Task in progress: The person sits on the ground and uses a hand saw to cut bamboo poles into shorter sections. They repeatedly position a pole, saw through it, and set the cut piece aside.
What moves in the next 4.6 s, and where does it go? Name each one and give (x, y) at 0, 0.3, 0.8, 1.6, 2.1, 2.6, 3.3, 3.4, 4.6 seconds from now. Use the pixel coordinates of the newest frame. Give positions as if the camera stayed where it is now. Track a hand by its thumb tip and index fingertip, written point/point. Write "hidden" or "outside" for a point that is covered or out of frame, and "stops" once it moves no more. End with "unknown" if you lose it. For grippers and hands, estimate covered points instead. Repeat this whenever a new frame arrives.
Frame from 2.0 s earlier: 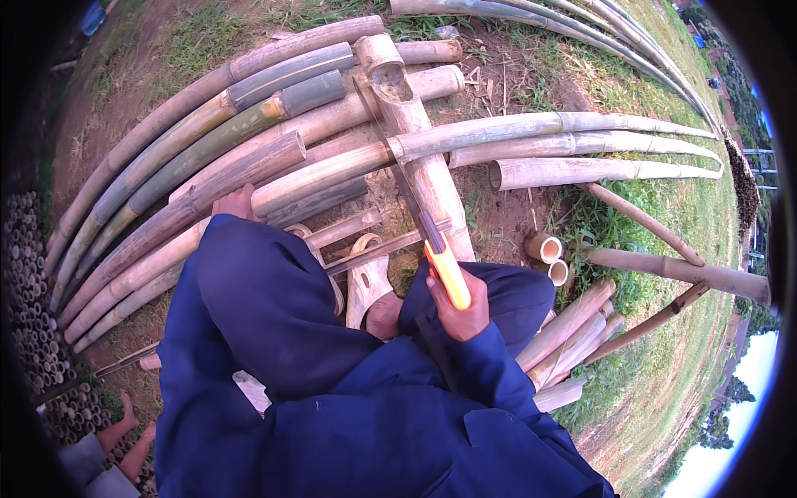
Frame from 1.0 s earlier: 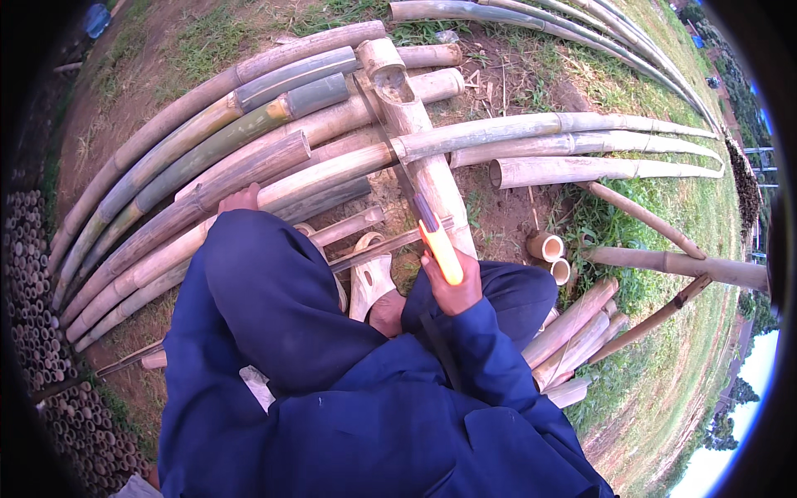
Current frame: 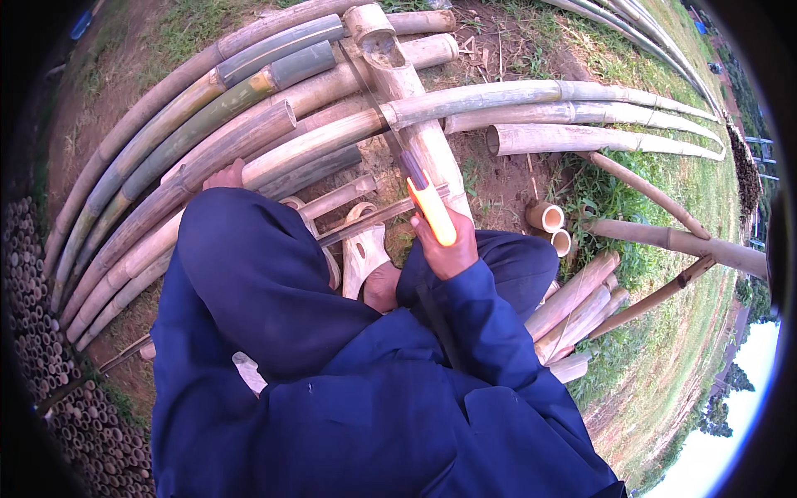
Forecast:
hand saw with orange handle: (405, 159) (449, 249) (448, 254) (402, 146) (404, 155) (409, 166) (414, 190) (423, 204) (428, 218)
long gray-green bamboo pole: (523, 92) (516, 89) (523, 91) (541, 96) (540, 92) (527, 90) (519, 88) (518, 83) (509, 82)
left hand: (255, 196)/(239, 172) (250, 199)/(236, 174) (252, 199)/(237, 175) (253, 194)/(237, 170) (254, 198)/(238, 173) (258, 195)/(239, 173) (255, 169)/(241, 176) (253, 170)/(240, 177) (248, 186)/(243, 168)
right hand: (414, 220)/(420, 215) (465, 315)/(468, 292) (464, 331)/(465, 307) (414, 223)/(421, 218) (414, 227)/(419, 223) (424, 231)/(426, 223) (425, 251)/(428, 238) (435, 271)/(438, 253) (442, 286)/(445, 271)

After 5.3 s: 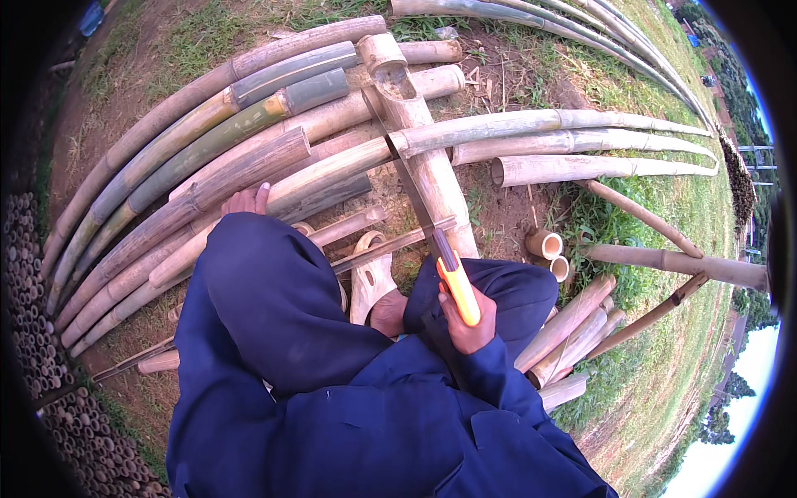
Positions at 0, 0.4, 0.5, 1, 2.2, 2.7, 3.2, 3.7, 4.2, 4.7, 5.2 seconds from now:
hand saw with orange handle: (431, 228) (439, 251) (428, 216) (421, 190) (422, 199) (431, 227) (448, 241) (461, 250) (529, 209) (528, 209) (563, 239)
pale bamboo section: (283, 193) (280, 195) (285, 191) (284, 189) (282, 190) (279, 196) (292, 193) (242, 235) (198, 343) (210, 376) (225, 364)
left hand: (271, 207)/(262, 184) (266, 203)/(261, 190) (272, 200)/(262, 191) (263, 206)/(264, 182) (264, 188)/(255, 196) (264, 190)/(252, 194) (256, 199)/(246, 200) (236, 220)/(232, 230) (190, 330)/(187, 333) (215, 365)/(206, 362) (225, 352)/(218, 350)
right hand: (440, 292)/(443, 281) (450, 311)/(453, 296) (437, 281)/(441, 269) (432, 262)/(436, 255) (437, 274)/(441, 266) (443, 292)/(446, 284) (458, 311)/(462, 305) (486, 334)/(487, 319) (547, 301)/(551, 308) (551, 300)/(553, 309) (566, 314)/(570, 310)

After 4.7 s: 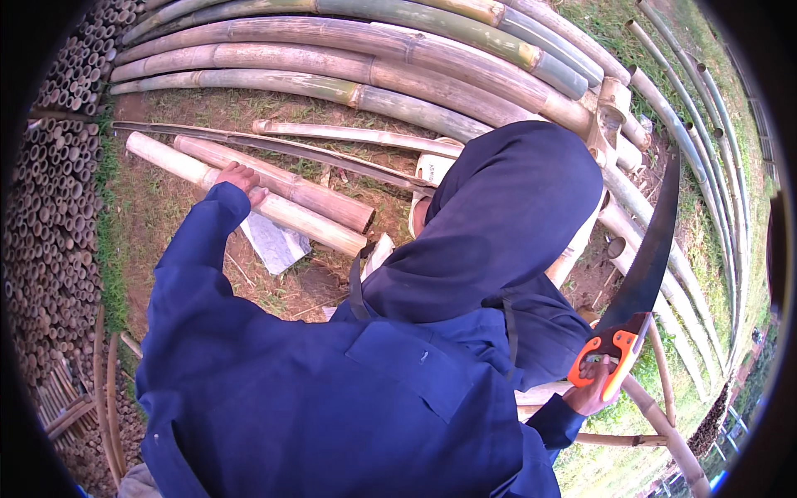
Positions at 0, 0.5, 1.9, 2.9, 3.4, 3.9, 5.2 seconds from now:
hand saw with orange handle: (640, 286) (635, 325) (570, 397) (543, 417) (546, 410) (544, 376) (581, 375)
long gray-green bamboo pole: (654, 227) (654, 227) (678, 263) (662, 277) (650, 258) (645, 245) (635, 217)
long split bamboo strip: (324, 154) (324, 154) (324, 154) (324, 154) (324, 154) (324, 154) (452, 150)
left hand: (264, 191)/(256, 182) (275, 188)/(268, 181) (578, 167)/(595, 145) (571, 197)/(568, 193) (559, 175)/(553, 167) (544, 167)/(552, 142) (475, 173)/(478, 159)
right hand: (607, 358)/(602, 365) (603, 377)/(606, 377) (525, 415)/(528, 414) (502, 424)/(505, 424) (510, 411)/(512, 412) (498, 374)/(504, 378) (549, 381)/(561, 374)

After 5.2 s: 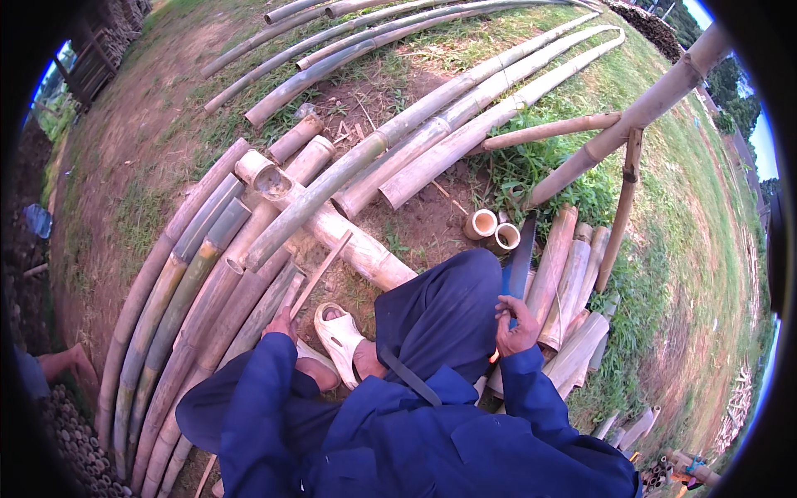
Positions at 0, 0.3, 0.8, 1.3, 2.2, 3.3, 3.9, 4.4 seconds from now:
thin bamboo measuring stick: (283, 310) (283, 310) (283, 310) (283, 310) (248, 389) (287, 179) (294, 203) (292, 200)
long split bamboo strip: (289, 317) (263, 294) (285, 298) (296, 337) (290, 388) (312, 334) (310, 341) (310, 341)
left hand: (297, 321)/(287, 314) (278, 289)/(268, 283) (293, 307)/(273, 291) (188, 331)/(186, 330) (265, 373)/(252, 363) (325, 176)/(298, 157) (270, 207)/(264, 189) (246, 255)/(241, 237)
right hand: (505, 311)/(500, 297) (374, 301)/(368, 290) (298, 261)/(307, 272) (318, 286)/(328, 298) (340, 310)/(349, 319) (247, 274)/(244, 252) (308, 187)/(316, 178) (304, 186)/(311, 182)

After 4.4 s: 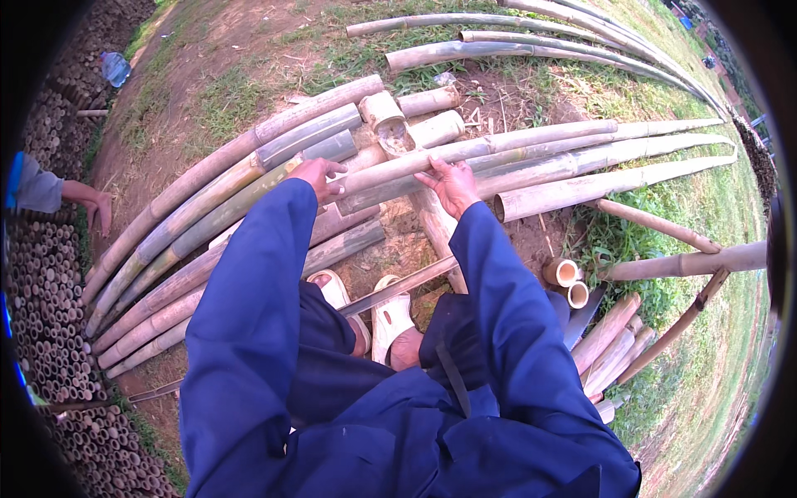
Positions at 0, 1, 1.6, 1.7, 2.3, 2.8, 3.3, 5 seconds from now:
long gray-green bamboo pole: (523, 153) (523, 153) (523, 153) (523, 153) (523, 153) (523, 153) (555, 147) (494, 167)
thin bamboo measuring stick: (417, 162) (427, 172) (445, 165) (440, 162) (442, 167) (439, 163) (434, 167) (269, 238)
left hand: (342, 191)/(344, 171) (338, 203)/(337, 189) (325, 200)/(344, 181) (323, 200)/(343, 182) (342, 203)/(348, 181) (403, 202)/(391, 176) (394, 201)/(387, 176) (347, 230)/(337, 185)
right hand: (436, 155)/(440, 154) (431, 171)/(432, 181) (435, 160)/(435, 184) (433, 158)/(434, 182) (426, 169)/(443, 152) (430, 186)/(441, 152) (525, 232)/(555, 201) (411, 203)/(401, 172)

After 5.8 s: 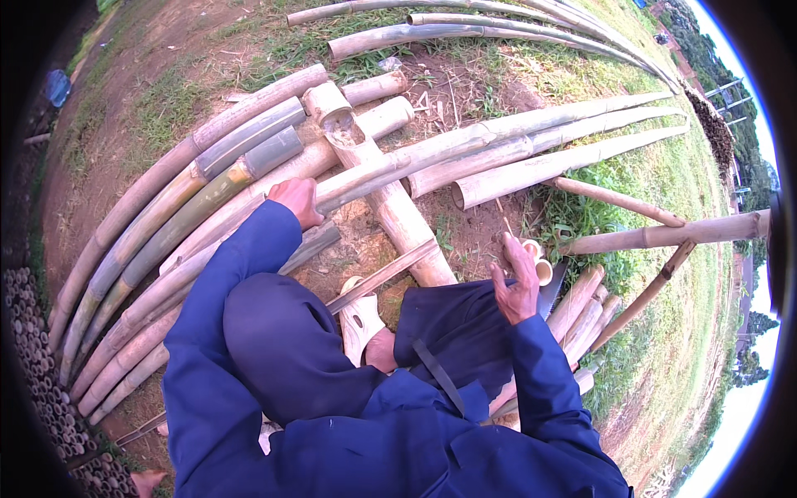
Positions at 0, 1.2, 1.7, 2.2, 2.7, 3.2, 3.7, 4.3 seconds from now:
hand saw with orange handle: (552, 286) (552, 286) (551, 326) (574, 329) (554, 287) (428, 219) (420, 224) (430, 242)
thin bamboo measuring stick: (311, 195) (311, 191) (277, 193) (273, 190) (253, 212) (249, 222) (246, 227) (251, 228)
left hand: (317, 218)/(305, 196) (309, 236)/(306, 181) (312, 211)/(308, 176) (315, 211)/(312, 166) (327, 207)/(313, 171) (332, 207)/(316, 177) (333, 211)/(320, 177) (332, 211)/(320, 184)
right hand: (496, 268)/(508, 239) (487, 389)/(496, 372) (479, 382)/(482, 371) (535, 375)/(544, 372) (531, 358)/(531, 353) (437, 288)/(441, 273) (433, 292)/(436, 280) (443, 315)/(443, 298)

